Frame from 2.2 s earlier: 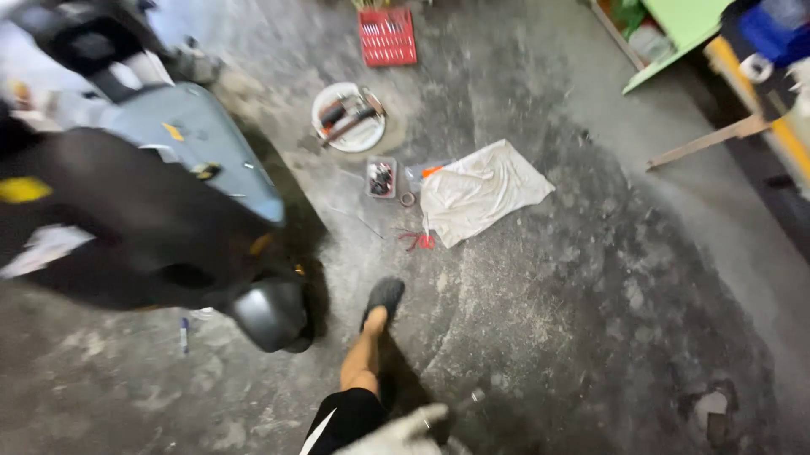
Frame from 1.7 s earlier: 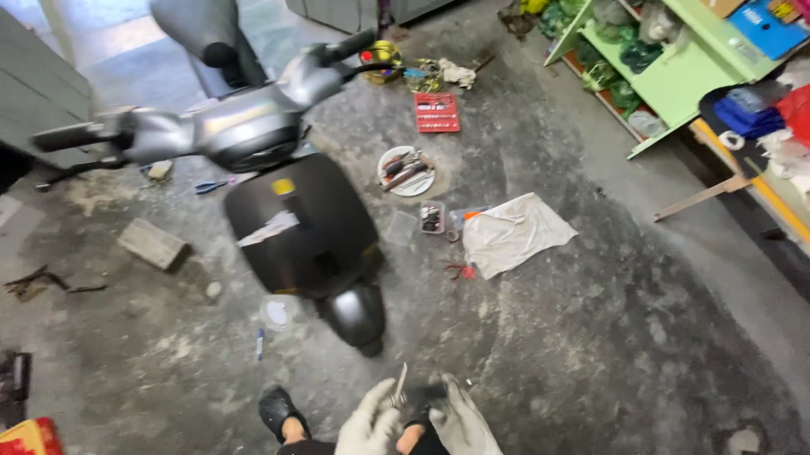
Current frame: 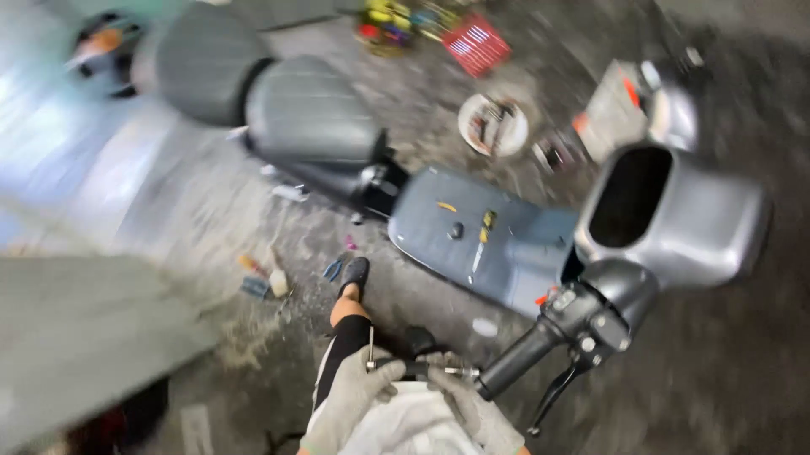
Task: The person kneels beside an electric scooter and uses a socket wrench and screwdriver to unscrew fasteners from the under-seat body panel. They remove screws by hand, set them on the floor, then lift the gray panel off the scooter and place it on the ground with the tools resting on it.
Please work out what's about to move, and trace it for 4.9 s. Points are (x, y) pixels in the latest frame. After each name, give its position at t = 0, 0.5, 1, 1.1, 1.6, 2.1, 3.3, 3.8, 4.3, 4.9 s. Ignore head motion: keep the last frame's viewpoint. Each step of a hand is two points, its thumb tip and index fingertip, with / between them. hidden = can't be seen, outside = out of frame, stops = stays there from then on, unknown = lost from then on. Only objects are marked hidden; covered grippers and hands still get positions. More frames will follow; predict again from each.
T-handle socket wrench with black grip: (415, 370) (424, 269) (429, 212) (429, 222) (430, 231) (423, 230) (433, 220) stops
left hand: (405, 370)/(391, 368) (400, 215)/(398, 199) (413, 209)/(426, 205) (417, 214)/(427, 210) (419, 227)/(433, 223) (426, 230)/(428, 223) (421, 214)/(427, 208) (421, 227)/(435, 216) stops

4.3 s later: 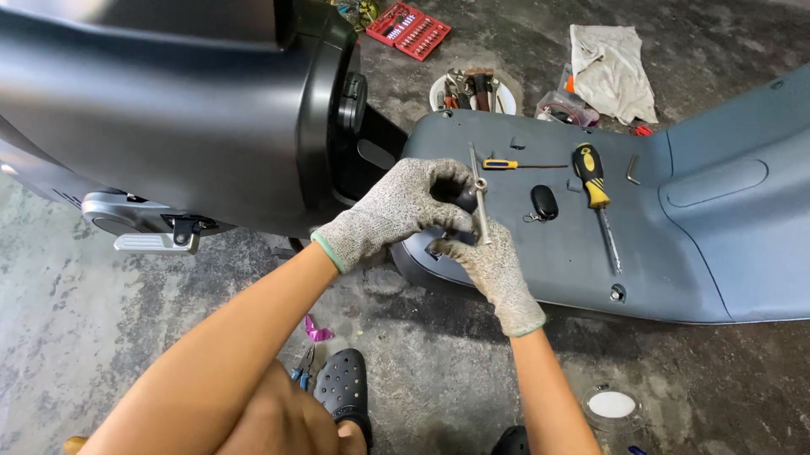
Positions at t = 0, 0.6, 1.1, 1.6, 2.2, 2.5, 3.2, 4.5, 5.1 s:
T-handle socket wrench with black grip: (466, 202) (466, 205) (461, 197) (464, 202) (461, 201) (453, 197) (452, 206) (459, 215) (448, 217)
left hand: (468, 228)/(475, 197) (451, 232)/(480, 194) (462, 232)/(466, 200) (453, 230)/(476, 192) (465, 240)/(460, 205) (472, 233)/(453, 199) (447, 228)/(462, 200) (495, 173)/(557, 210) (442, 206)/(438, 203)
right hand: (433, 245)/(443, 226) (448, 234)/(444, 233) (429, 240)/(443, 223) (443, 232)/(442, 226) (437, 242)/(450, 222) (440, 239)/(443, 227) (443, 236)/(442, 229) (446, 243)/(440, 231) (435, 236)/(436, 228)

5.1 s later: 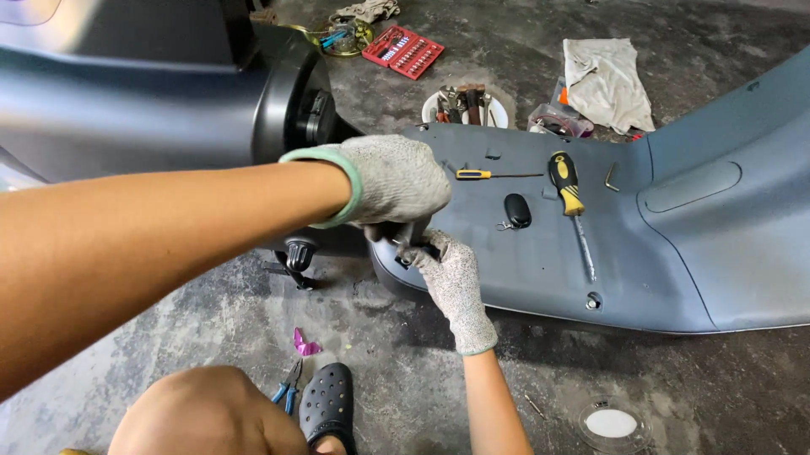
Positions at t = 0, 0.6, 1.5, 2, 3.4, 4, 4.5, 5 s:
T-handle socket wrench with black grip: (413, 233) (420, 231) (418, 236) (409, 230) (423, 218) (414, 244) (415, 240) (407, 221)
left hand: (396, 221)/(395, 218) (414, 214)/(414, 193) (404, 216)/(394, 194) (413, 205)/(397, 198) (398, 205)/(388, 208) (422, 217)/(491, 213) (417, 192)/(506, 217) (420, 176)/(391, 218)
right hand: (405, 252)/(408, 245) (408, 248)/(407, 240) (407, 253)/(407, 244) (405, 248)/(405, 240) (403, 250)/(408, 236) (409, 253)/(408, 239) (422, 255)/(405, 244) (412, 248)/(411, 244)

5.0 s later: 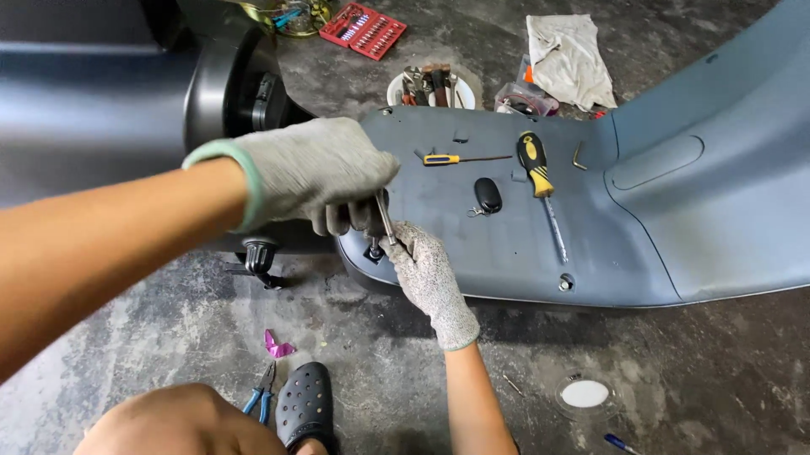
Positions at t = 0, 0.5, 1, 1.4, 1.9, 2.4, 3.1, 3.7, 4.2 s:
T-handle socket wrench with black grip: (378, 215) (401, 199) (401, 198) (374, 188) (313, 170) (310, 171) (304, 171) (310, 184) (317, 174)
small silver bolt: hidden hidden hidden (377, 251) (376, 253) (380, 251) hidden hidden (444, 195)
left hand: (388, 169)/(361, 213) (383, 244)/(363, 252) (398, 229)/(399, 197) (391, 216)/(367, 181) (342, 194)/(306, 147) (340, 197)/(308, 151) (331, 200)/(303, 148) (334, 211)/(310, 163) (338, 207)/(321, 158)
right hand: (385, 241)/(383, 237) (383, 240)/(386, 230) (389, 245)/(382, 229) (390, 243)/(391, 227) (377, 258)/(386, 251) (388, 249)/(395, 243) (385, 253)/(397, 244) (394, 256)/(402, 242) (460, 195)/(472, 172)

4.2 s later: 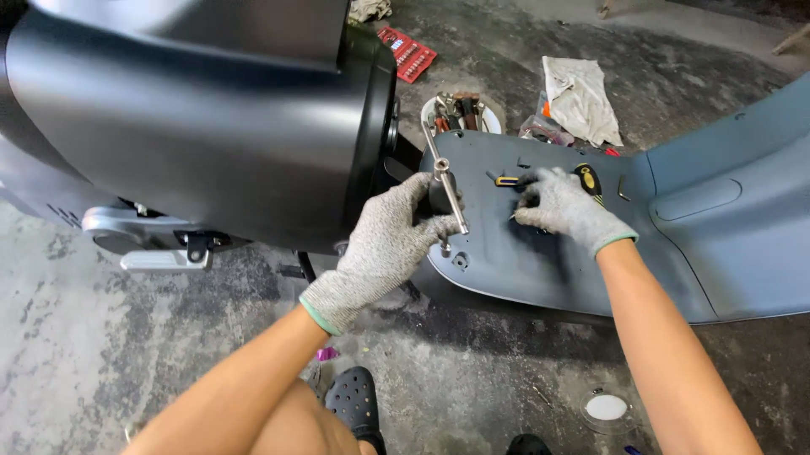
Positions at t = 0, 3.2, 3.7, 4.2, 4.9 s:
T-handle socket wrench with black grip: (442, 195) (481, 70) (503, 79) (509, 74) (472, 113)
small silver bolt: (514, 217) (565, 198) stops
left hand: (466, 226)/(441, 180) (490, 59)/(486, 55) (499, 85)/(491, 59) (489, 93)/(482, 91) (499, 74)/(509, 74)

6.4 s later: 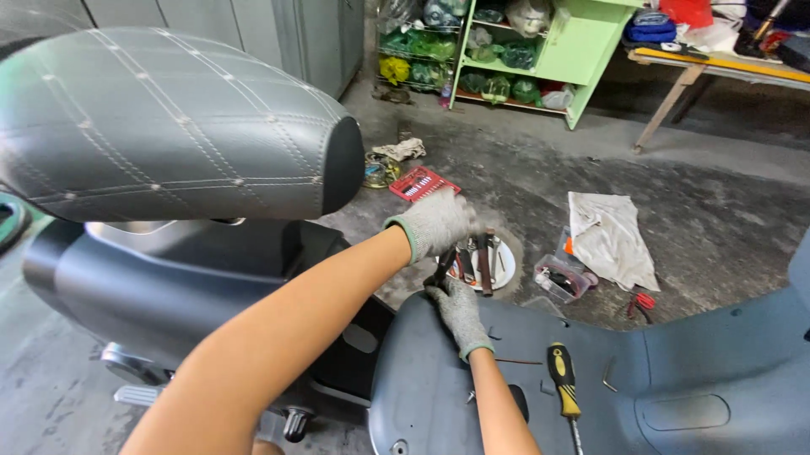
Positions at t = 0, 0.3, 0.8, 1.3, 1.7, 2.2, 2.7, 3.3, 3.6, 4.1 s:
T-handle socket wrench with black grip: (445, 262) (436, 276) (440, 275) (438, 279) (445, 268) (445, 271) (441, 271) (444, 268) (442, 275) (446, 265)
left hand: (452, 237)/(460, 230) (454, 250)/(451, 245) (455, 233)/(449, 232) (458, 244)/(449, 242) (448, 241)/(455, 236) (457, 232)/(450, 233) (461, 253)/(450, 244) (453, 238)/(455, 232) (456, 243)/(448, 239) (454, 252)/(479, 244)

